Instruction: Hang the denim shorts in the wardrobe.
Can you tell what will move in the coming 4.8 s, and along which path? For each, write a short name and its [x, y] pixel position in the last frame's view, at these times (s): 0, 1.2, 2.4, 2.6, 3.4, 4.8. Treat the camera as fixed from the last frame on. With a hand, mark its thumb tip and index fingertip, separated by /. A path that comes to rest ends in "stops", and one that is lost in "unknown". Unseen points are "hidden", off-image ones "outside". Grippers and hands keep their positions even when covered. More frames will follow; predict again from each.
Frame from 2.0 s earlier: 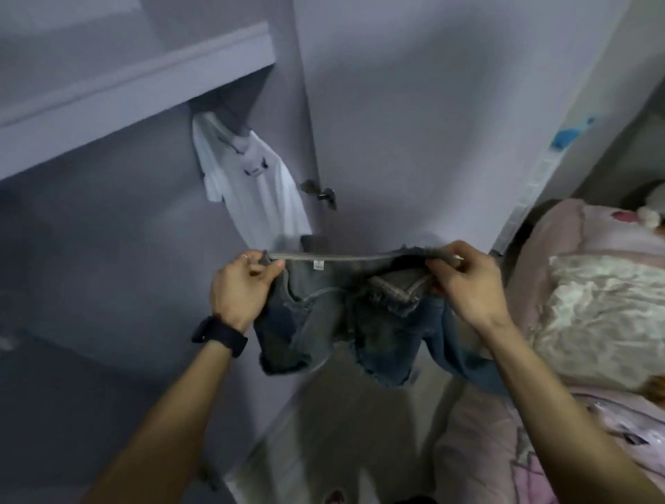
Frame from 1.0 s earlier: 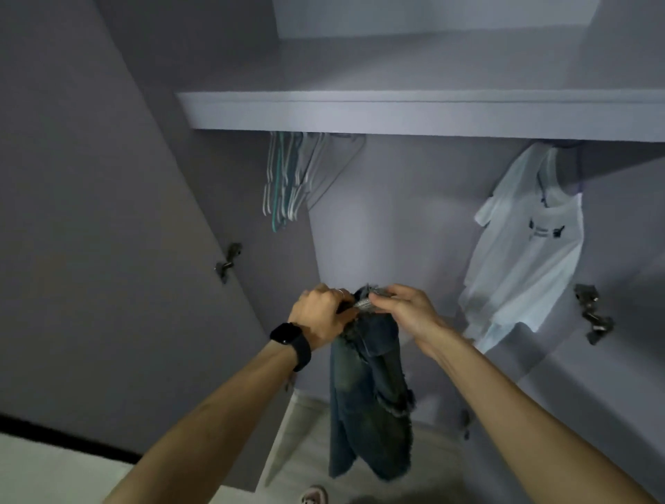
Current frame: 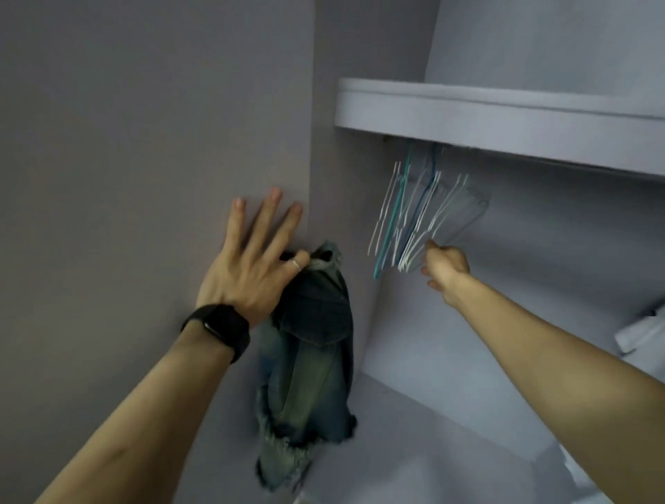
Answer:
frayed blue denim garment: [306, 358] [309, 386] outside outside outside outside
white wire hanger: hidden [531, 278] outside outside outside outside
left hand: [281, 265]/[290, 249] [283, 295]/[286, 284] outside outside [368, 454]/[373, 454] outside/[503, 503]
right hand: [428, 241]/[422, 257] [552, 329]/[566, 370] outside outside outside outside

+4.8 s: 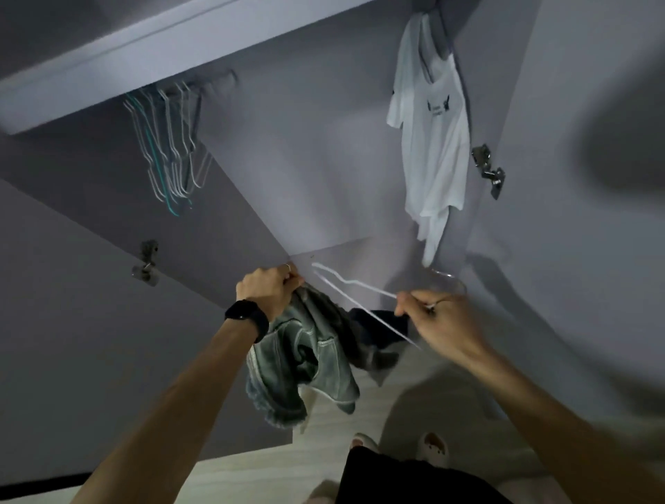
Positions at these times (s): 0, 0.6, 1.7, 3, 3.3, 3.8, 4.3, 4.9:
frayed blue denim garment: [312, 348] [322, 363] [305, 288] [291, 318] [304, 303] [328, 280] [322, 273] [310, 276]
white wire hanger: [390, 310] [343, 323] [329, 285] [301, 287] [306, 285] [301, 230] [298, 216] [293, 223]
left hand: [299, 274]/[295, 277] [322, 287]/[317, 296] [266, 229]/[290, 216] [225, 245]/[252, 237] [225, 264]/[253, 245] [234, 230]/[244, 212] [233, 214]/[239, 196] [236, 224]/[244, 200]
right hand: [401, 297]/[400, 319] [351, 316]/[358, 334] [337, 290]/[332, 273] [296, 260]/[310, 270] [343, 258]/[351, 239] [412, 207]/[408, 198] [389, 197]/[395, 208] [402, 185]/[402, 182]

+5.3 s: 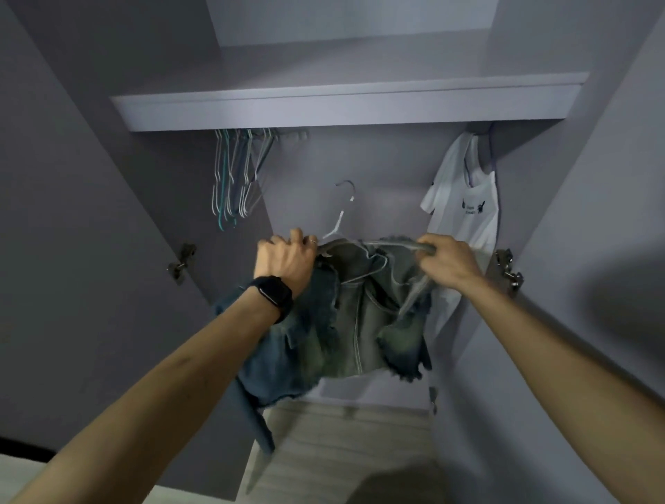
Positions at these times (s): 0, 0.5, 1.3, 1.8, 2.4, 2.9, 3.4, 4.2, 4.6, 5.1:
frayed blue denim garment: [338, 317] [356, 322] [338, 326] [341, 323] [342, 327] [343, 296] [334, 284] [406, 233] [411, 224] [419, 210]
white wire hanger: [338, 249] [358, 251] [326, 249] [334, 276] [323, 269] [327, 244] [341, 222] [421, 178] [432, 163] [439, 155]
left hand: [298, 248]/[304, 232] [334, 263]/[330, 257] [267, 288]/[281, 253] [336, 263]/[333, 270] [332, 248]/[317, 248] [337, 226]/[321, 221] [317, 196]/[331, 186] [362, 131]/[357, 93] [357, 133]/[355, 96] [358, 141]/[355, 104]
right hand: [423, 255]/[415, 256] [384, 344]/[389, 340] [368, 252]/[377, 258] [370, 272]/[372, 267] [352, 276]/[351, 260] [375, 247]/[386, 250] [385, 239]/[393, 245] [441, 186]/[449, 192] [447, 163]/[463, 161] [454, 164]/[468, 157]

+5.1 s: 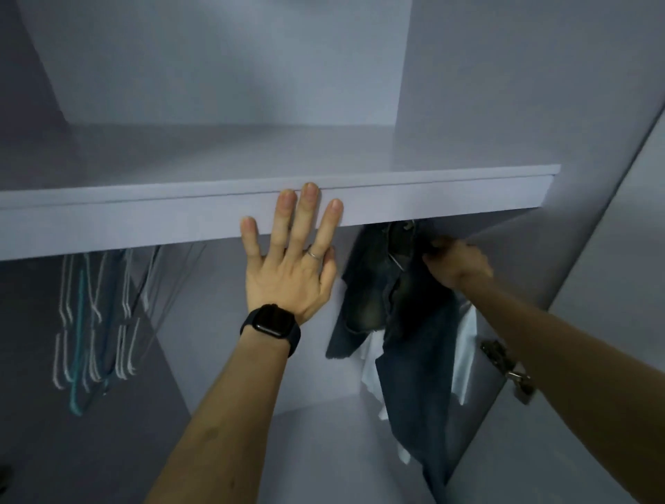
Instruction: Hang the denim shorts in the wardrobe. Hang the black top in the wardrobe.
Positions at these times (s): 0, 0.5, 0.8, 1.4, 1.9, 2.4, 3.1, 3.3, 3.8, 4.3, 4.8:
white wire hanger: [401, 244] [449, 236] hidden hidden hidden hidden hidden hidden hidden hidden hidden
left hand: [324, 241]/[328, 195] [399, 316]/[394, 237] [526, 499]/[530, 431] unknown
right hand: [422, 253]/[429, 244] [550, 347]/[536, 333] outside unknown

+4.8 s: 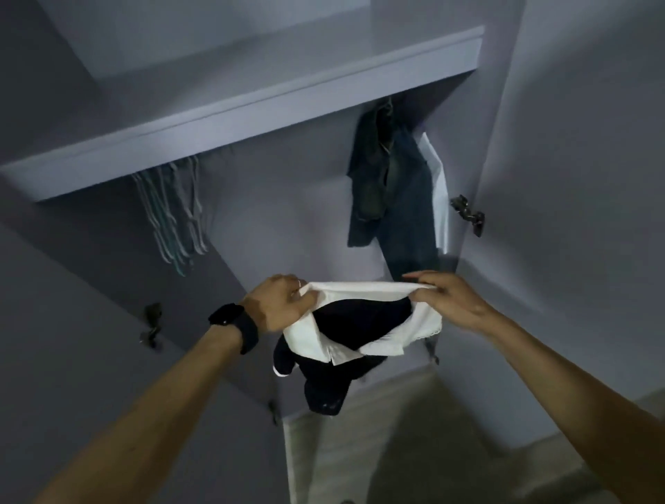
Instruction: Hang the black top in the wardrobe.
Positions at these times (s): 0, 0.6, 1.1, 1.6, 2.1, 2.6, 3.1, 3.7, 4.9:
black top with white collar: [353, 333] [342, 343] [323, 329] [266, 335] [161, 377] [152, 379] [157, 386] [206, 382] [289, 334]
white wire hanger: hidden hidden hidden hidden hidden [187, 202] [189, 193] [288, 252] [366, 218]
left hand: [319, 290]/[299, 305] [287, 315]/[286, 294] [257, 290]/[250, 297] [178, 319]/[172, 320] [72, 364]/[67, 344] [59, 330]/[46, 303] [74, 339]/[63, 314] [154, 332]/[158, 322] [269, 273]/[268, 270]
right hand: [408, 299]/[396, 288] [371, 284]/[374, 256] [356, 305]/[351, 297] [290, 285]/[286, 277] [202, 250]/[215, 250] [186, 228]/[202, 234] [194, 199]/[210, 203] [318, 264]/[346, 290] [394, 210]/[397, 224]

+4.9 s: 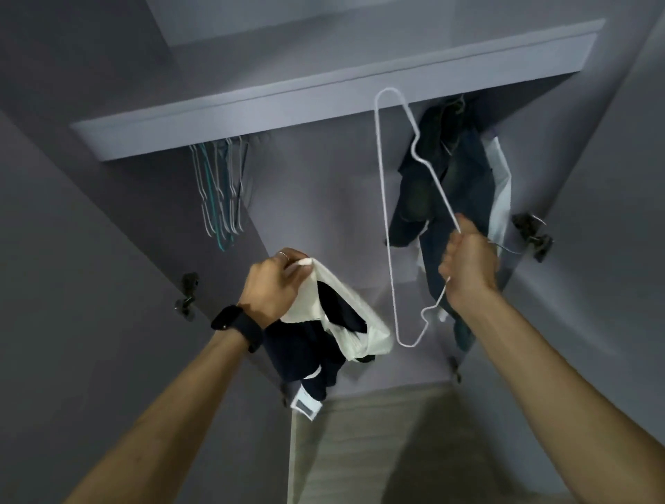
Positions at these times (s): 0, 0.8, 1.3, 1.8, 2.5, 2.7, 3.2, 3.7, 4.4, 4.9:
black top with white collar: [317, 327] [306, 262] [295, 235] [318, 236] [338, 261] [341, 273] [314, 309] [300, 332] [336, 374] [337, 348]
white wire hanger: [421, 223] [332, 205] [350, 205] [356, 199] [376, 233] [378, 245] [353, 297] [364, 310] [381, 331] [403, 331]
left hand: [308, 264]/[307, 261] [243, 169]/[254, 176] [178, 140]/[179, 145] [194, 143]/[192, 142] [255, 192]/[253, 203] [285, 205]/[266, 221] [278, 228]/[256, 236] [280, 225]/[266, 239] [259, 260]/[251, 276] [295, 264]/[279, 278]
right hand: [453, 220]/[456, 236] [365, 194]/[370, 208] [350, 185]/[369, 201] [357, 178]/[376, 198] [380, 214]/[396, 238] [387, 225]/[401, 252] [373, 270]/[368, 277] [290, 270]/[302, 284] [292, 312]/[291, 307] [294, 305]/[307, 316]

